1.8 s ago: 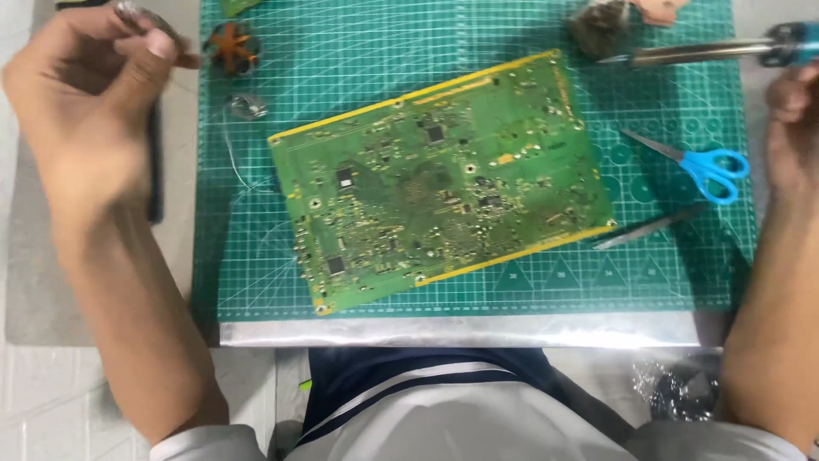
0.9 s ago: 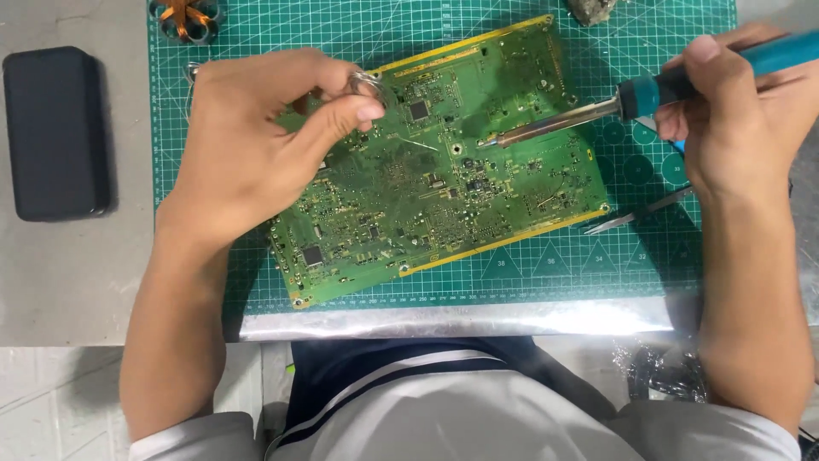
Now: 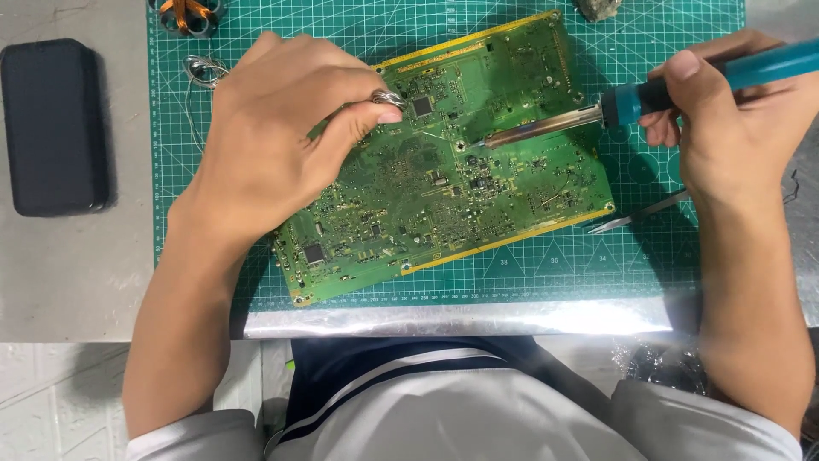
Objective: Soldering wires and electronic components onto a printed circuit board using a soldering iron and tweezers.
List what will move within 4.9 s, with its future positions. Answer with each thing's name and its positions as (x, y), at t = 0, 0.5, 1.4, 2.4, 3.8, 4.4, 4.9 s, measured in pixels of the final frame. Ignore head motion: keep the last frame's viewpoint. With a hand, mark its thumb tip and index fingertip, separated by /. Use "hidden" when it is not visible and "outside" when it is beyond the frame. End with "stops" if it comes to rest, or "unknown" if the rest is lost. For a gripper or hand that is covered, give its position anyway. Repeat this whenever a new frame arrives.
teal soldering iron: (622, 105) (621, 105) (620, 106) (622, 107) (614, 119) stops
small coil of solder wire: (386, 99) (390, 100) (393, 101) (400, 106) (395, 102) (396, 106) (403, 110)
left hand: (392, 104)/(379, 106) (394, 105)/(382, 107) (396, 110)/(384, 106) (405, 117)/(395, 109) (400, 110)/(389, 107) (400, 111)/(388, 110) (406, 115)/(399, 108)
right hand: (672, 54)/(672, 67) (671, 57)/(669, 72) (669, 54)/(667, 72) (671, 58)/(671, 67) (646, 102)/(651, 93) (648, 103)/(650, 95) (648, 113)/(656, 91)

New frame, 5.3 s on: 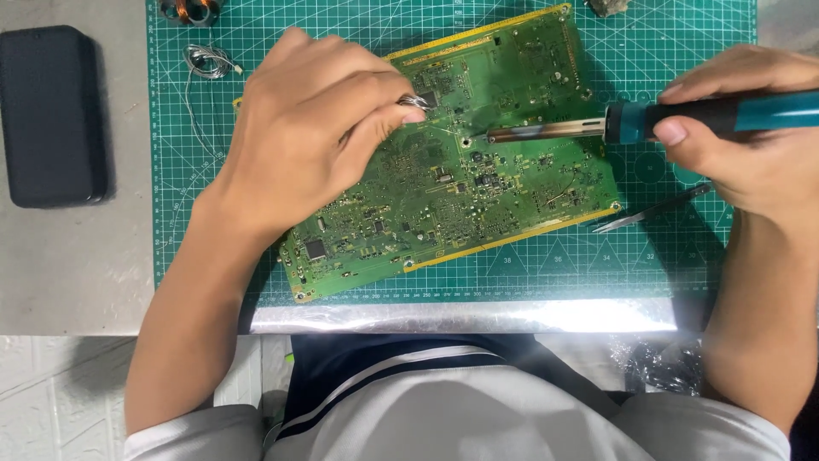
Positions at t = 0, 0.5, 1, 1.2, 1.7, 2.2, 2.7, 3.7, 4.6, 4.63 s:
small coil of solder wire: (412, 102) (417, 105) (414, 105) (416, 106) (417, 111) (420, 114) (427, 118) (438, 122) stops
left hand: (415, 106)/(407, 103) (419, 110)/(411, 106) (417, 108)/(409, 105) (419, 107)/(406, 108) (423, 112)/(410, 109) (421, 113)/(412, 112) (433, 116)/(416, 115) (442, 112)/(429, 116) stops
right hand: (652, 119)/(671, 97) (651, 133)/(671, 96) (646, 140)/(666, 103) (646, 141)/(663, 104) (645, 143)/(662, 109) (653, 141)/(667, 104) (656, 138)/(668, 103) stops

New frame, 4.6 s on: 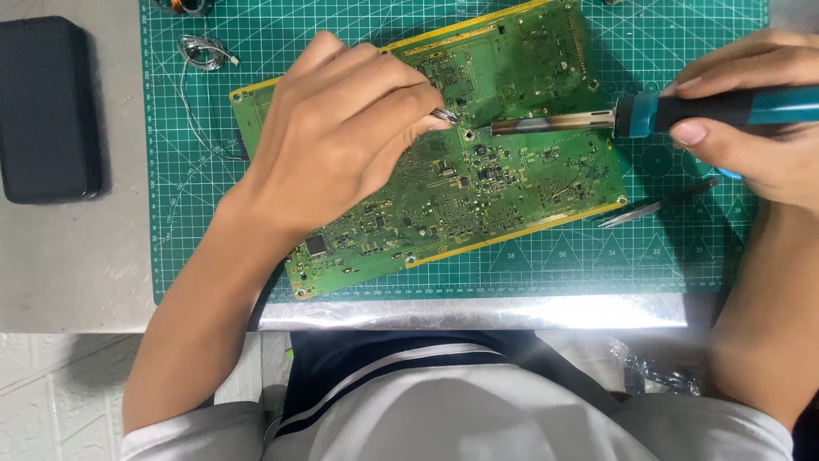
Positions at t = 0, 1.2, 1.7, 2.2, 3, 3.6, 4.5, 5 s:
small coil of solder wire: (444, 115) (442, 120) (446, 125) (448, 126) (454, 129) (458, 130) stops
left hand: (448, 103)/(434, 107) (446, 106)/(431, 112) (447, 111)/(428, 116) (447, 107)/(433, 115) (449, 111)/(434, 120) (452, 111)/(437, 116) stops

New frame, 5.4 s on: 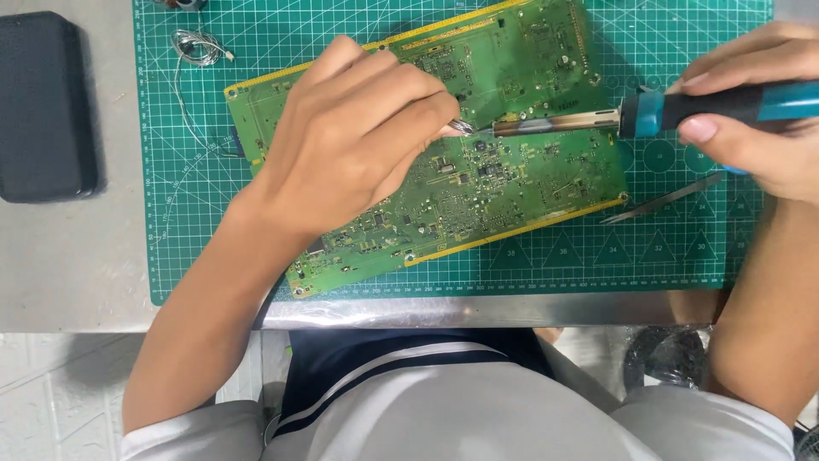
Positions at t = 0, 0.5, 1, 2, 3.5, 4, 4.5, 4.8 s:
teal soldering iron: (644, 114) (643, 114) (645, 111) (644, 106) hidden hidden hidden outside
small coil of solder wire: (461, 127) (465, 128) (467, 127) (466, 124) (304, 3) stops
left hand: (447, 99)/(439, 117) (451, 101)/(442, 120) (452, 97)/(447, 120) (448, 90)/(443, 120) outside outside (135, 95)/(130, 95) (119, 91)/(119, 121)

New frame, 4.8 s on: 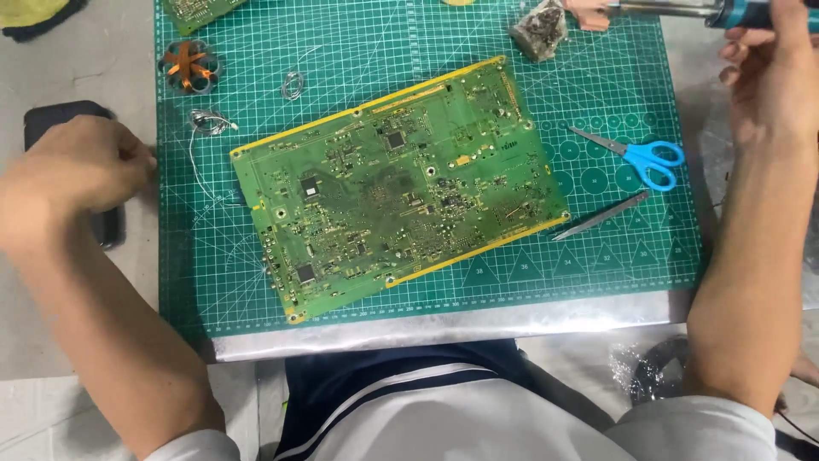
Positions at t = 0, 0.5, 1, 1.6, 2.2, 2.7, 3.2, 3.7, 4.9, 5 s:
teal soldering iron: (729, 10) (680, 18) (664, 25) stops
metal tweezers: (601, 215) (601, 215) (601, 215) (615, 220) (561, 213) (498, 174) (490, 178) (485, 187) (474, 222) (472, 222)
short thin wire: hidden hidden hidden hidden hidden (411, 186) (414, 186) (439, 186) (458, 216) (460, 215)
left hand: (139, 160)/(137, 184) (163, 82)/(171, 71) (336, 129)/(342, 130) (414, 199)/(419, 187) (404, 208)/(411, 195) (398, 193)/(404, 194) (411, 199)/(423, 182) (425, 198)/(434, 189) (460, 234)/(461, 212) (463, 232)/(459, 213)
right hand: outside/(748, 39) (736, 13)/(697, 50) (631, 163)/(629, 157) (614, 232)/(601, 225) (518, 217)/(531, 208) (507, 182)/(510, 178) (495, 181)/(498, 177) (464, 208)/(466, 191) (473, 227)/(462, 214) (473, 228)/(460, 213)

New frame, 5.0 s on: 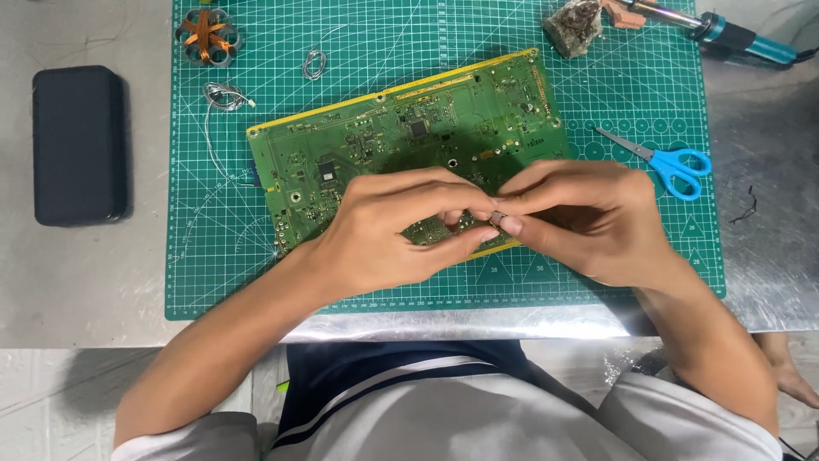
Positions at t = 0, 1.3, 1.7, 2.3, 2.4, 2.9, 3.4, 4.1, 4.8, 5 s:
metal tweezers: (502, 220) hidden hidden (532, 266) (514, 278) stops
short thin wire: (494, 213) (489, 200) (469, 182) (470, 196) (473, 200) (474, 188) (479, 214) (480, 217) (484, 212) (485, 219)
left hand: (497, 231)/(496, 210) (482, 204)/(485, 201) (457, 188)/(466, 181) (454, 211)/(468, 198) (457, 213)/(470, 204) (458, 207)/(469, 183) (464, 222)/(472, 157) (466, 222)/(473, 170) (468, 216)/(472, 170) (471, 225)/(480, 172)
right hand: (506, 227)/(494, 210) (502, 205)/(507, 210) (536, 252)/(526, 245) (522, 288)/(513, 263) (508, 267)/(501, 232) (467, 215)/(481, 192) (475, 221)/(484, 207) (475, 228)/(486, 212) (485, 218)/(495, 208) (485, 225)/(490, 215)

